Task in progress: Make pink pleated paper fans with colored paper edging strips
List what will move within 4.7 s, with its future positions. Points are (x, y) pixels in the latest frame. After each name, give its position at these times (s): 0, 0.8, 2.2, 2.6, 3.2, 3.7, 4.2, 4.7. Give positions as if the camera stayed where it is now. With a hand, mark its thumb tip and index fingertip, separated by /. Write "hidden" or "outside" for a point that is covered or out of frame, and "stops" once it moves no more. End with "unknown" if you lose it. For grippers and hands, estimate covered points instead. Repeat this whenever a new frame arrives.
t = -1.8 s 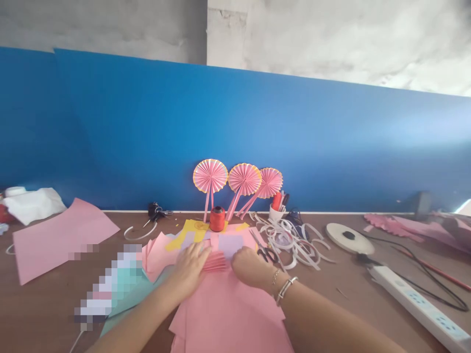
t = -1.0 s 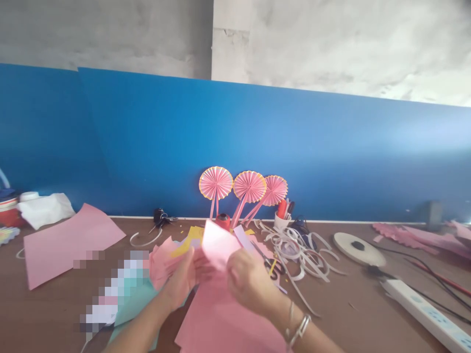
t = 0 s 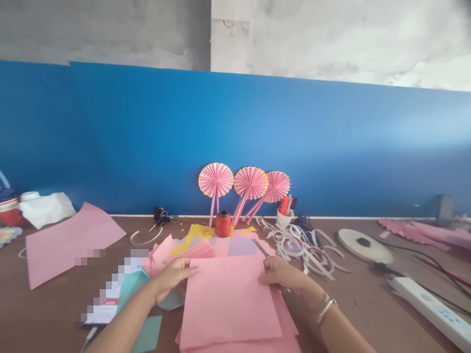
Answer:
pleated pink paper: (196, 251) (195, 253) hidden hidden (194, 239) stops
flat pink paper sheet: (230, 298) (233, 295) (230, 258) stops
left hand: (203, 272)/(200, 276) (185, 254)/(187, 246) unknown
right hand: (259, 281)/(266, 281) (256, 270)/(263, 271) (259, 251)/(261, 256) stops

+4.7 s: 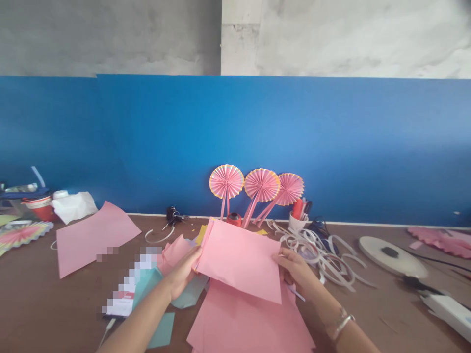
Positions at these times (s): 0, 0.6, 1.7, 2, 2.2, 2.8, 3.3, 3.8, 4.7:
pleated pink paper: (205, 239) (205, 239) (204, 239) (205, 239) (204, 240) (195, 250) stops
flat pink paper sheet: (240, 261) (240, 261) (240, 260) (239, 260) (242, 257) (233, 318) (241, 319) stops
left hand: (205, 248)/(213, 251) (205, 248)/(213, 251) (205, 249)/(214, 250) (206, 249)/(213, 250) (202, 247)/(206, 254) (187, 259)/(192, 246) (234, 310)/(239, 279) (236, 322)/(239, 280) (236, 322)/(239, 280)
right hand: (270, 254)/(273, 260) (271, 255)/(273, 261) (271, 255)/(272, 259) (271, 255)/(273, 259) (273, 253)/(275, 257) (261, 292)/(274, 289) (272, 273)/(267, 277) (262, 276)/(267, 251) (265, 275)/(265, 256)

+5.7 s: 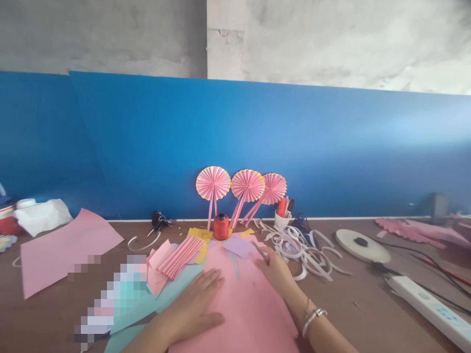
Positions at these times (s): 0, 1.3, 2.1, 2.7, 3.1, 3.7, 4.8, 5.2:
flat pink paper sheet: (228, 316) (224, 280) (230, 308) (235, 316) stops
white tape strip: hidden hidden hidden hidden (274, 231) (243, 238) (235, 242) (236, 242)
right hand: (259, 260)/(257, 251) (251, 258)/(254, 265) (268, 255)/(261, 253) (288, 259)/(284, 255) (282, 237)/(278, 237) (249, 264)/(248, 268) (246, 271)/(239, 270) (244, 273)/(237, 273)

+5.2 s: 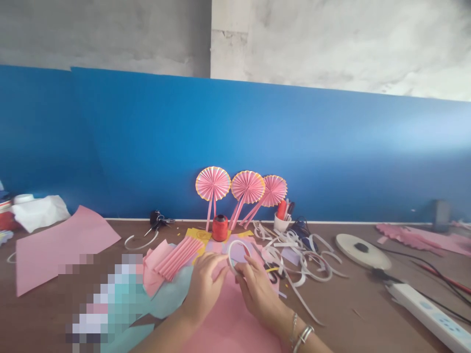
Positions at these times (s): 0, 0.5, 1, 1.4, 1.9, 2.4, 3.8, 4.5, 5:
white tape strip: (234, 244) (234, 249) (227, 258) (229, 274) (229, 272) (227, 264) (231, 253) (229, 282) (230, 286)
left hand: (224, 266)/(229, 258) (218, 258)/(220, 263) (194, 246)/(191, 241) (193, 266)/(191, 263) (192, 265)/(190, 263) (190, 259)/(187, 258) (207, 233)/(214, 227) (195, 277)/(198, 272) (192, 281)/(197, 274)
right hand: (242, 276)/(235, 276) (240, 274)/(236, 274) (263, 261)/(273, 277) (273, 278)/(279, 286) (269, 275)/(277, 289) (268, 262)/(264, 271) (242, 271)/(244, 270) (265, 287)/(270, 291) (268, 289)/(257, 273)

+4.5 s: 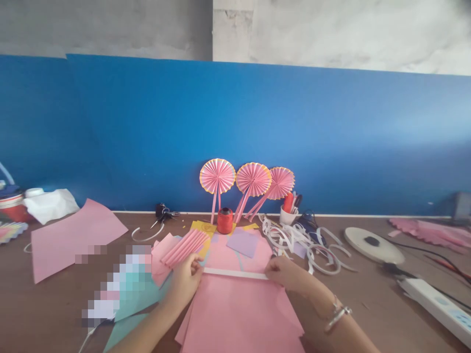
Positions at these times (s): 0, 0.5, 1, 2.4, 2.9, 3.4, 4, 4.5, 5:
flat pink paper sheet: (238, 313) (238, 313) (238, 313) (238, 313) (238, 313) (238, 313) (238, 313) (241, 310) (243, 297)
white tape strip: (235, 274) (235, 277) (235, 276) (233, 275) (233, 275) (233, 275) (235, 274) (237, 275) (239, 258)
left hand: (200, 268)/(203, 263) (198, 271)/(203, 265) (197, 271)/(203, 265) (197, 270)/(202, 266) (197, 270)/(202, 266) (196, 272)/(203, 265) (196, 276)/(203, 268) (211, 280)/(211, 270) (210, 266)/(209, 275)
right hand: (271, 279)/(276, 283) (274, 280)/(262, 265) (274, 277)/(265, 266) (274, 276)/(265, 264) (273, 275)/(265, 264) (274, 274)/(266, 264) (276, 276)/(269, 269) (284, 278)/(269, 267) (272, 253)/(264, 241)

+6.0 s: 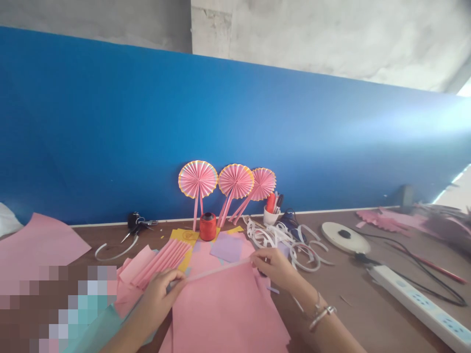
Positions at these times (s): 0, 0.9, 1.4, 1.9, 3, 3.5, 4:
flat pink paper sheet: (225, 314) (231, 310) (232, 305) (228, 313) (226, 315) (227, 314) (221, 319)
white tape strip: (219, 271) (223, 266) (225, 262) (222, 271) (221, 271) (221, 271) (225, 279)
left hand: (185, 279)/(185, 289) (195, 282)/(194, 293) (191, 279)/(193, 287) (193, 281)/(198, 282) (191, 281)/(197, 274) (189, 284)/(193, 269) (191, 276)/(195, 281)
right hand: (255, 260)/(255, 271) (254, 251)/(249, 252) (266, 238)/(262, 236) (259, 240)/(258, 250) (258, 244)/(255, 244) (258, 242)/(256, 245) (255, 246)/(254, 244)

